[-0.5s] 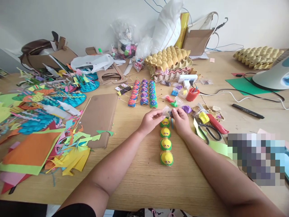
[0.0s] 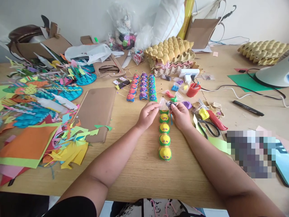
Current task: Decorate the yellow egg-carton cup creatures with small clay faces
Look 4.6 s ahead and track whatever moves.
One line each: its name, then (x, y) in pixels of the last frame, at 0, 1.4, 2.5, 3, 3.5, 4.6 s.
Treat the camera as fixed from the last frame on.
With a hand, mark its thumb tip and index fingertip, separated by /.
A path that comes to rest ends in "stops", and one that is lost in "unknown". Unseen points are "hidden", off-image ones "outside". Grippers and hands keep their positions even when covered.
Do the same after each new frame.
left hand: (158, 108)/(162, 106) (163, 109)/(164, 105) (161, 109)/(162, 105) (161, 109)/(162, 105) (162, 109)/(163, 104) (163, 110)/(165, 107)

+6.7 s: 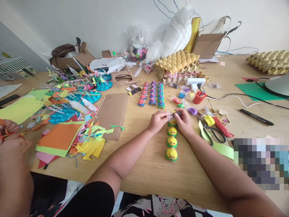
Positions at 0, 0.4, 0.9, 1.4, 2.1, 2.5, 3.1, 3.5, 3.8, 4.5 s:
small clear bag of black clay: (173, 115) (173, 114) (167, 107) (168, 108) (172, 114) (171, 115) (172, 117) (170, 114) (172, 115) (172, 115)
left hand: (169, 116)/(172, 114) (169, 114)/(170, 112) (163, 108)/(164, 107) (164, 108)/(165, 108) (170, 114)/(170, 111) (172, 115)/(172, 113) (173, 116)/(173, 115) (170, 113)/(171, 112) (173, 116)/(173, 113) (173, 116)/(173, 113)
right hand: (174, 113)/(174, 111) (175, 113)/(174, 110) (186, 107)/(180, 108) (186, 108)/(179, 109) (178, 112)/(176, 109) (173, 113)/(176, 113) (173, 114)/(175, 115) (172, 115)/(172, 112) (174, 113)/(176, 115) (174, 114)/(176, 119)

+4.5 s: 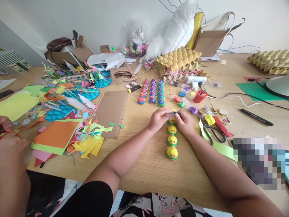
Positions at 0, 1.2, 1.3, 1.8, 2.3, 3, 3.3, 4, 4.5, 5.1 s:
small clear bag of black clay: (173, 115) (171, 114) (172, 113) (174, 114) (173, 115) (174, 113) (175, 110) (175, 113) (184, 104) (185, 106)
left hand: (173, 115)/(174, 112) (172, 112)/(173, 112) (172, 113)/(172, 112) (174, 116)/(173, 113) (175, 117)/(175, 113) (171, 111)/(170, 110) (170, 111)/(169, 109) (172, 113)/(172, 112) (168, 109)/(167, 106) (166, 107)/(166, 108)
right hand: (174, 113)/(177, 119) (172, 115)/(173, 118) (173, 115)/(173, 116) (175, 114)/(176, 117) (175, 112)/(175, 116) (176, 112)/(176, 115) (179, 111)/(177, 114) (173, 114)/(173, 116) (181, 109)/(182, 105) (184, 111)/(185, 103)

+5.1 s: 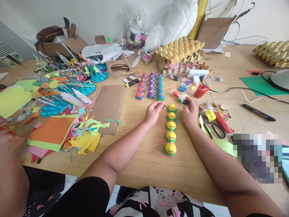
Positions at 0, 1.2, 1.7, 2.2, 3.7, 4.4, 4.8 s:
small clear bag of black clay: (185, 101) hidden hidden (181, 108) stops
small piece of black clay: (163, 105) (170, 107) (171, 108) (163, 103) (161, 104) hidden hidden
left hand: (165, 101)/(165, 102) (173, 110)/(172, 105) (172, 110)/(173, 108) (166, 103)/(163, 102) (161, 98)/(160, 109) (163, 99)/(163, 107) (162, 99)/(163, 106)
right hand: (184, 106)/(185, 97) (172, 110)/(170, 110) (172, 109)/(171, 110) (192, 101)/(190, 99) (186, 106)/(184, 102) (175, 95)/(176, 91) (174, 91)/(174, 91)

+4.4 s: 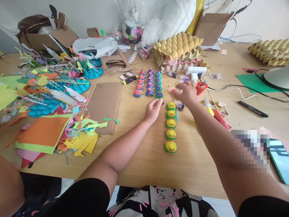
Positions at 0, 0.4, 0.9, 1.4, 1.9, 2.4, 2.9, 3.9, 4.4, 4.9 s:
small clear bag of red clay: (173, 90) (178, 89) (184, 86) (180, 89) (172, 101) (170, 101) (172, 102) (173, 103) (173, 104) (172, 105)
left hand: (163, 97)/(163, 105) (162, 97)/(162, 105) (162, 96)/(163, 104) (161, 98)/(162, 100) (168, 99)/(167, 101) (166, 100)/(164, 103) (169, 102)/(168, 102) stops
right hand: (174, 92)/(175, 89) (173, 89)/(173, 88) (180, 82)/(186, 84) (176, 88)/(180, 91) (165, 106)/(167, 98) (172, 100)/(168, 99) (168, 102)/(172, 102) stops

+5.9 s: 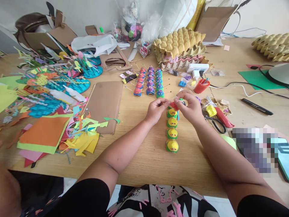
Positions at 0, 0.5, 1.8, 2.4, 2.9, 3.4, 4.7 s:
small clear bag of red clay: (174, 104) (175, 105) (173, 105) (170, 105) (167, 103) stops
left hand: (171, 101)/(170, 102) (170, 101)/(170, 102) (172, 101)/(172, 101) (169, 99)/(167, 101) (165, 95)/(163, 99) stops
right hand: (173, 99)/(176, 101) (175, 99)/(177, 101) (174, 99)/(176, 102) (172, 100)/(173, 102) (180, 72)/(180, 71) (179, 79)/(187, 76) (181, 78)/(182, 80)

